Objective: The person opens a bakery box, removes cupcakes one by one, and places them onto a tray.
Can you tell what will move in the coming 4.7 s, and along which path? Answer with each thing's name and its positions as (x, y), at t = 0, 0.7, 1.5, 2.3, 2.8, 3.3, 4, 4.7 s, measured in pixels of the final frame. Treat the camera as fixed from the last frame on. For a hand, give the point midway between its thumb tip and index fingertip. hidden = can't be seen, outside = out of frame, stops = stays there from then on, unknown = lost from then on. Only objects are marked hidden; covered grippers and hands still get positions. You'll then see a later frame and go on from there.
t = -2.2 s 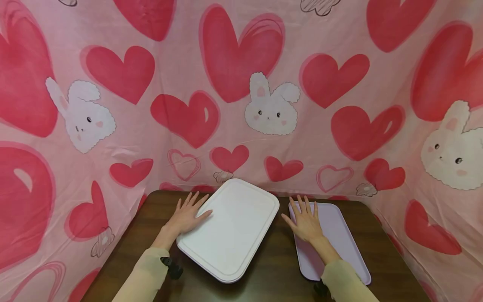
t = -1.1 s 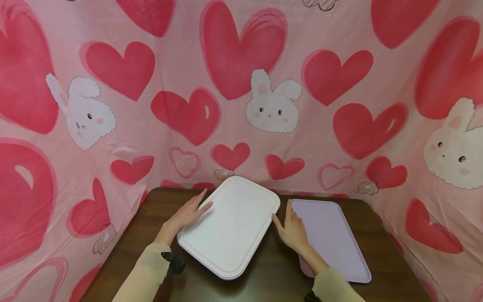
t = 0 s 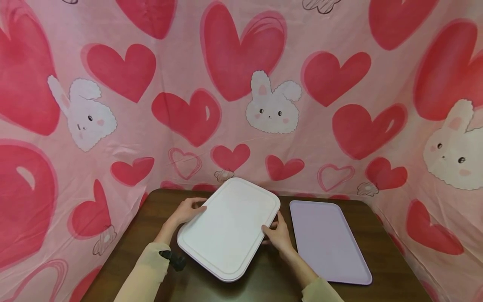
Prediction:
white box lid: (229, 226) (230, 227) (233, 227) (237, 226) (242, 226) (242, 226) (241, 224) (230, 219)
left hand: (205, 206) (206, 205) (207, 209) (210, 214) (210, 218) (212, 216) (208, 222) (197, 215)
right hand: (270, 220) (270, 223) (271, 217) (271, 211) (274, 208) (274, 207) (274, 215) (265, 209)

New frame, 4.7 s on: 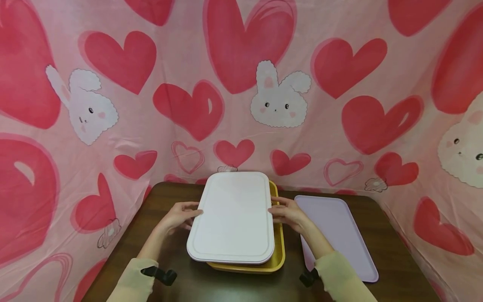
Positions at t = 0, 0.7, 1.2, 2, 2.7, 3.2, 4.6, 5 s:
white box lid: (234, 215) (211, 219) (195, 221) (175, 222) (174, 221) (175, 226) stops
left hand: (201, 211) (178, 215) (162, 217) (142, 221) (149, 224) (151, 227) (207, 226) (221, 237)
right hand: (270, 205) (248, 208) (230, 210) (204, 216) (195, 225) (196, 234) (244, 199) (253, 197)

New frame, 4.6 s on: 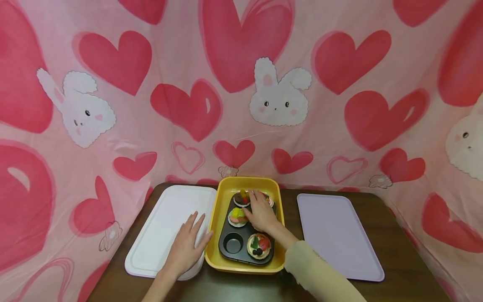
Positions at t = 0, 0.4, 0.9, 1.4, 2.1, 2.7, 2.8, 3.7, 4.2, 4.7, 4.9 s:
cupcake with white cream, strawberry and leaves: (267, 200) (267, 200) (262, 200) (262, 200) (261, 199) (261, 197) (262, 197) (261, 197) (266, 194) (281, 195) (288, 197)
left hand: (207, 227) (222, 238) (225, 244) unknown
right hand: (245, 199) (254, 196) (255, 199) (260, 207) (258, 206) (257, 201) (258, 201) (256, 198) (264, 195) (280, 197) (286, 199)

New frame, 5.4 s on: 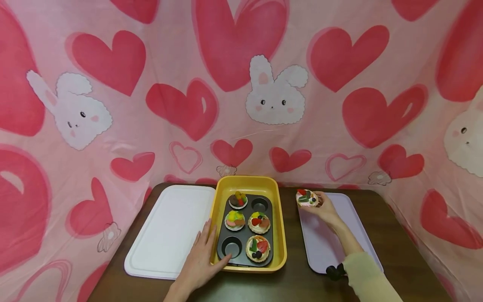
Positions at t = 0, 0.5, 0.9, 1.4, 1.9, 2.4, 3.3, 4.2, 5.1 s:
cupcake with white cream, strawberry and leaves: (308, 199) (330, 199) (336, 201) stops
right hand: (308, 202) (330, 202) (339, 203) (336, 202) (340, 201) (327, 197) (271, 214) (258, 223) (257, 225)

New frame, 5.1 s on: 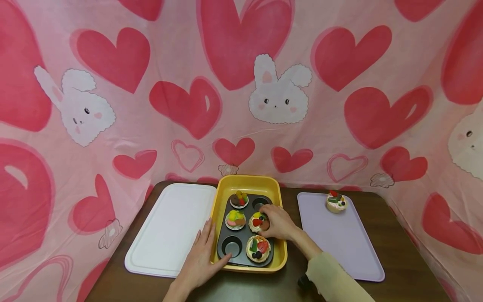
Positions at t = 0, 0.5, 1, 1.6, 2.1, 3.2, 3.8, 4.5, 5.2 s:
cupcake with red and yellow fruit: (260, 221) (259, 222) (261, 215) (265, 207) (277, 203) (307, 199) stops
right hand: (258, 225) (257, 224) (260, 218) (265, 209) (276, 203) (308, 200) stops

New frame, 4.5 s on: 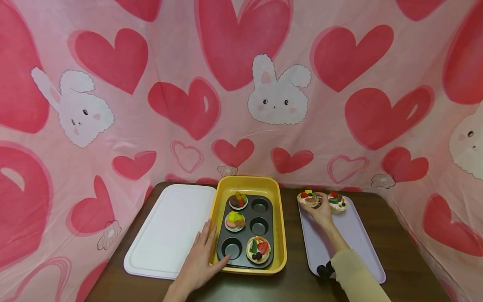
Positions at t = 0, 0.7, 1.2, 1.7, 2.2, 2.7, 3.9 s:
right hand: (310, 201) (311, 203) (313, 203) (301, 204) (277, 214) (258, 231) (255, 255)

